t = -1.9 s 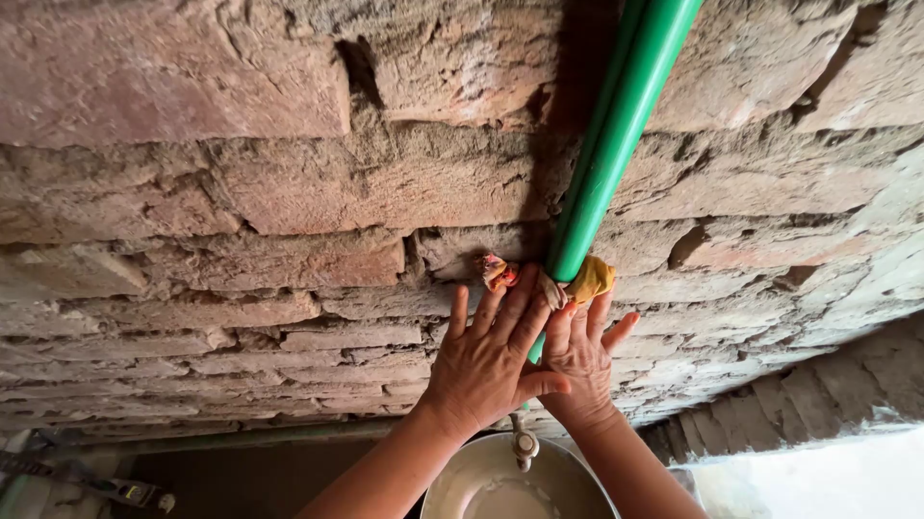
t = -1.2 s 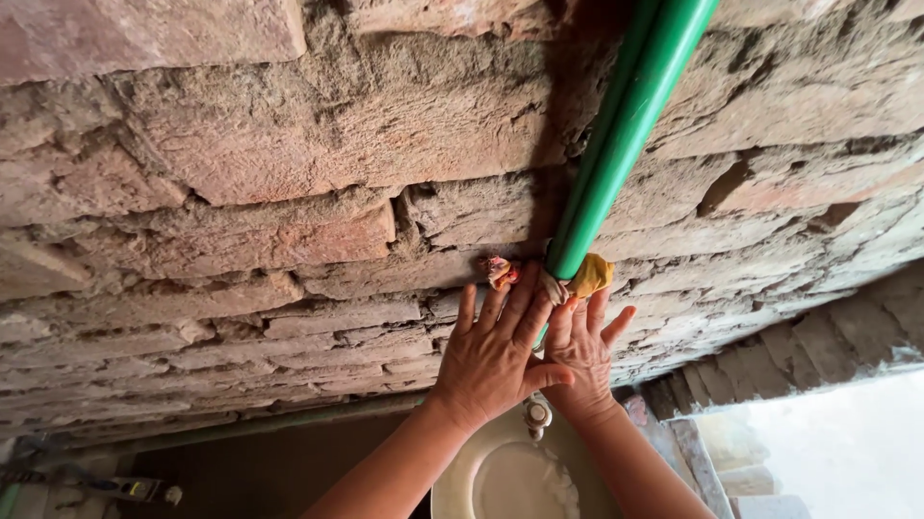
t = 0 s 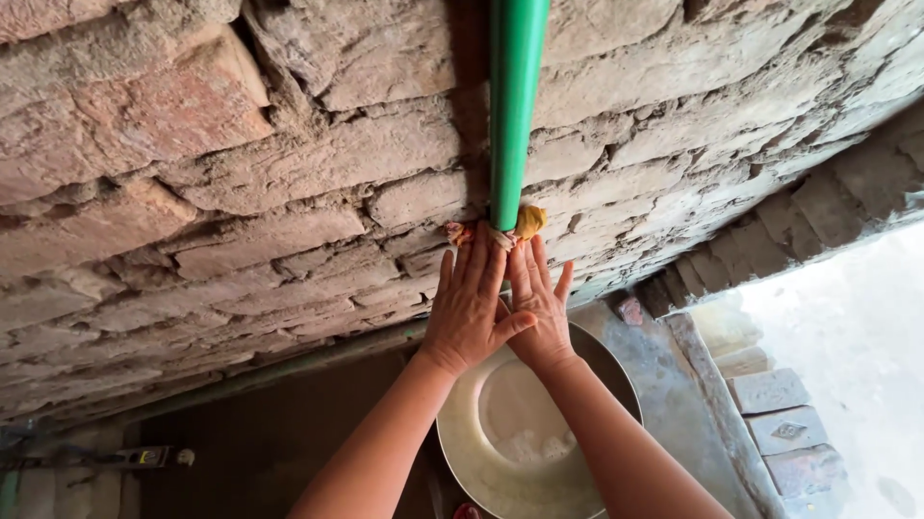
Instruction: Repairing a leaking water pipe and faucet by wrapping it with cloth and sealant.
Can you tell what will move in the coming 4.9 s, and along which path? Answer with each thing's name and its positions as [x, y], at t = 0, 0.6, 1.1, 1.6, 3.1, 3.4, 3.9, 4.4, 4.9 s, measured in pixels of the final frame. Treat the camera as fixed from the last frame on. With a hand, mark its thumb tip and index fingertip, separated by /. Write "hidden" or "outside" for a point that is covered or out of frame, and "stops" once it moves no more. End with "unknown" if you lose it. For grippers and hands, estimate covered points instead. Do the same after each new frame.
red and yellow patterned cloth: [500, 234] [509, 239] [545, 319] [543, 304] [508, 279] [506, 267] [508, 263] [489, 253] [484, 247]
left hand: [536, 321]/[498, 235] [545, 330]/[498, 247] [528, 378]/[541, 307] [433, 270]/[475, 253] [458, 216]/[461, 176] [459, 215]/[458, 179] [453, 217]/[455, 181] stops
right hand: [490, 299]/[518, 240] [498, 305]/[520, 246] [571, 322]/[566, 298] [574, 315]/[589, 298] [522, 269]/[520, 249] [512, 266]/[515, 248] [519, 269]/[536, 248] [493, 250]/[519, 233] [483, 246]/[515, 225]

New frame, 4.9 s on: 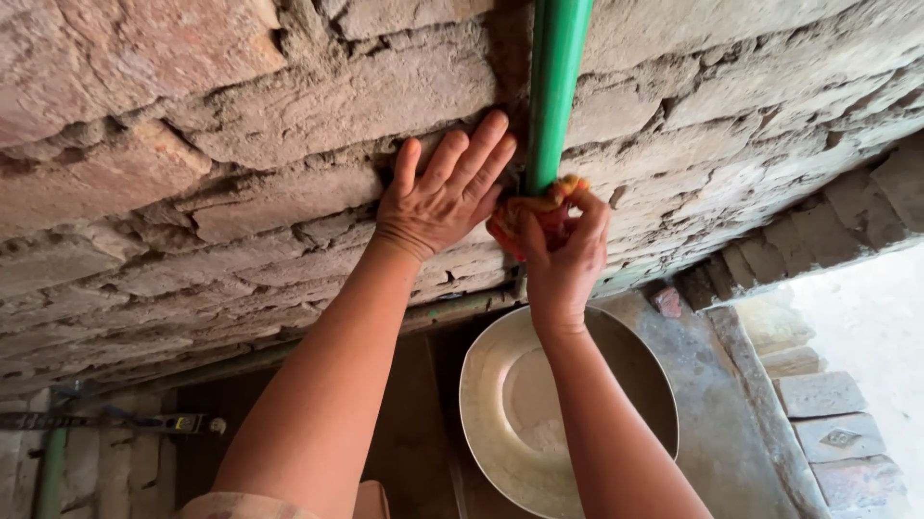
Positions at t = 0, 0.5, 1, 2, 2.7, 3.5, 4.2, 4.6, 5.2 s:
red and yellow patterned cloth: [531, 218] [538, 204] [535, 220] [537, 234] [552, 240] [550, 244] [539, 260] [527, 259] [531, 259]
right hand: [531, 217]/[569, 194] [528, 198]/[573, 177] [533, 220]/[564, 203] [535, 234]/[560, 216] [557, 244]/[571, 222] [567, 212]/[569, 199] [562, 248]/[579, 226] [547, 247]/[557, 236] [546, 246]/[557, 231]

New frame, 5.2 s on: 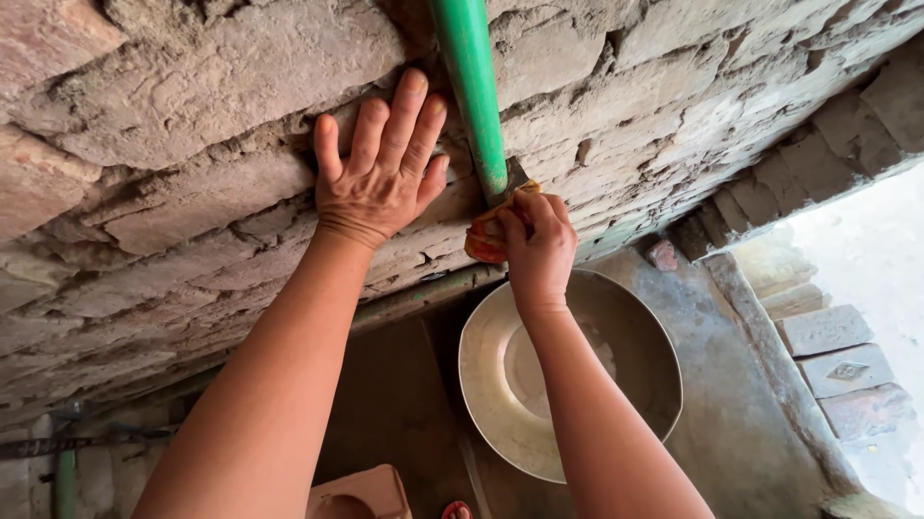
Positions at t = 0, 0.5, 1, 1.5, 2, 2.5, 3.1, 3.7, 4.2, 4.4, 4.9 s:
red and yellow patterned cloth: [494, 228] [495, 235] [507, 237] [508, 236] [526, 250] [512, 236] [520, 237] [528, 247] [556, 264] [546, 234] [508, 238]
right hand: [508, 212]/[517, 194] [509, 222]/[517, 192] [536, 225]/[523, 202] [521, 226]/[525, 206] [544, 251]/[534, 234] [526, 219]/[532, 207] [535, 216]/[537, 204] [530, 244]/[534, 248] [568, 249]/[572, 241] [555, 234]/[555, 225] [523, 253]/[518, 243]

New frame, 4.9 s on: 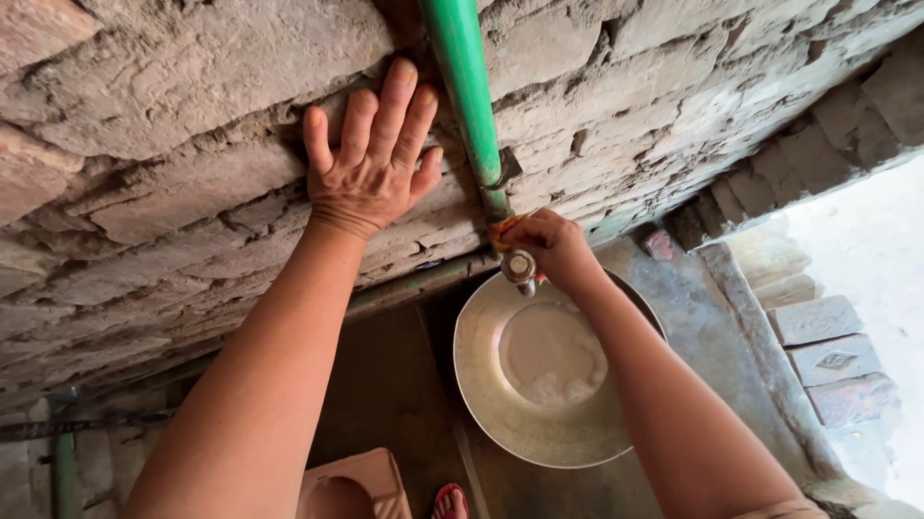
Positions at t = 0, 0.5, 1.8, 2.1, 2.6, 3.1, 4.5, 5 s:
red and yellow patterned cloth: [504, 231] [504, 237] [555, 284] [512, 270] [436, 245] [464, 169] [479, 160] [469, 167]
left hand: [426, 150]/[423, 93] [432, 152]/[422, 99] [437, 161]/[431, 109] [506, 293]/[502, 245] [418, 248]/[402, 233] [472, 169]/[453, 147] [469, 157]/[450, 143] [469, 170]/[446, 150]
right hand: [518, 247]/[514, 236] [522, 260]/[501, 251] [579, 276]/[586, 260] [536, 269]/[535, 241] [516, 215]/[559, 180] [510, 194]/[565, 166] [501, 201]/[551, 166] [495, 202]/[552, 165]

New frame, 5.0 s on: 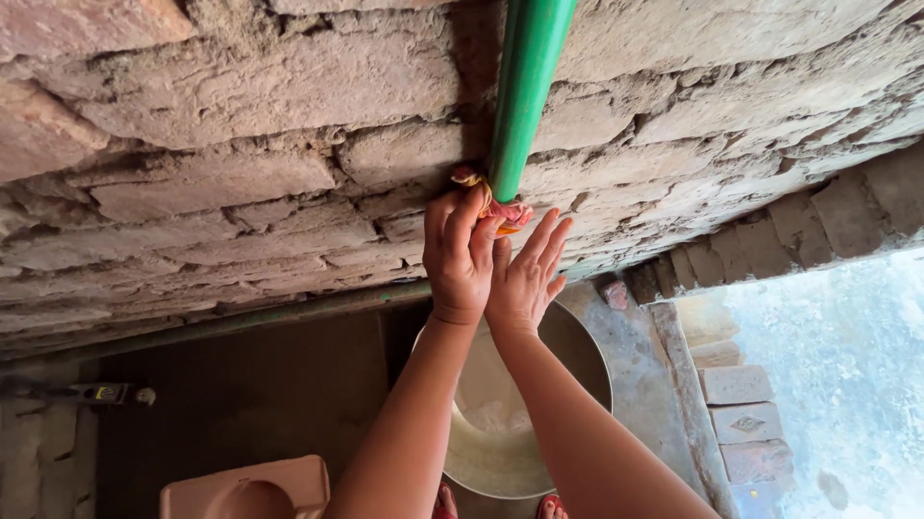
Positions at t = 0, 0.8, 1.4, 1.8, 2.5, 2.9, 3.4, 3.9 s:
red and yellow patterned cloth: [494, 208] [473, 228] [477, 232] [473, 238] [474, 246] [484, 242] [474, 239] [469, 239]
left hand: [491, 210]/[477, 188] [472, 234]/[470, 215] [476, 235]/[472, 221] [473, 244]/[466, 237] [472, 257]/[467, 251] [481, 245]/[478, 237] [471, 257]/[473, 246] [468, 253]/[465, 245]
right hand: [497, 237]/[556, 213] [502, 250]/[556, 211] [507, 259]/[556, 212] [503, 259]/[554, 213] [508, 265]/[550, 212] [498, 252]/[550, 211] [486, 260]/[549, 209] [458, 253]/[557, 214]

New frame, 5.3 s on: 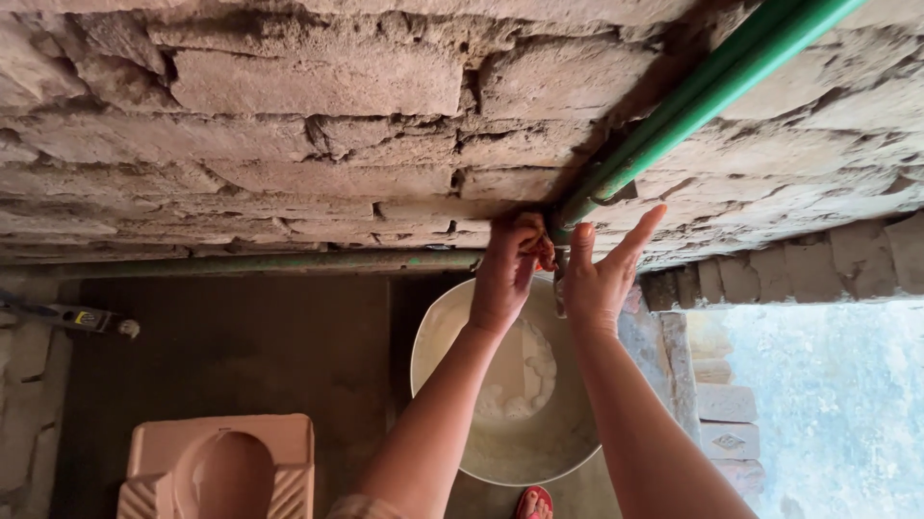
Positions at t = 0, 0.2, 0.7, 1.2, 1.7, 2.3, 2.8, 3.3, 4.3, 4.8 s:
red and yellow patterned cloth: [536, 241] [542, 249] [537, 252] [528, 266] [557, 308] [568, 261] [595, 226] [592, 237] [576, 245] [581, 235]
left hand: [535, 252]/[529, 232] [539, 253]/[533, 230] [537, 254]/[532, 230] [530, 273]/[516, 254] [538, 301]/[524, 266] [534, 277]/[531, 261] [537, 226]/[551, 215] [588, 256]/[574, 224] [546, 257]/[535, 241] [538, 243]/[542, 226]
right hand: [579, 223]/[666, 207] [587, 221]/[671, 208] [618, 241]/[676, 231] [550, 297]/[560, 283] [569, 309]/[559, 296] [581, 273]/[582, 267] [591, 252]/[606, 234] [584, 259]/[595, 243] [584, 257]/[589, 244] [586, 261]/[597, 243]

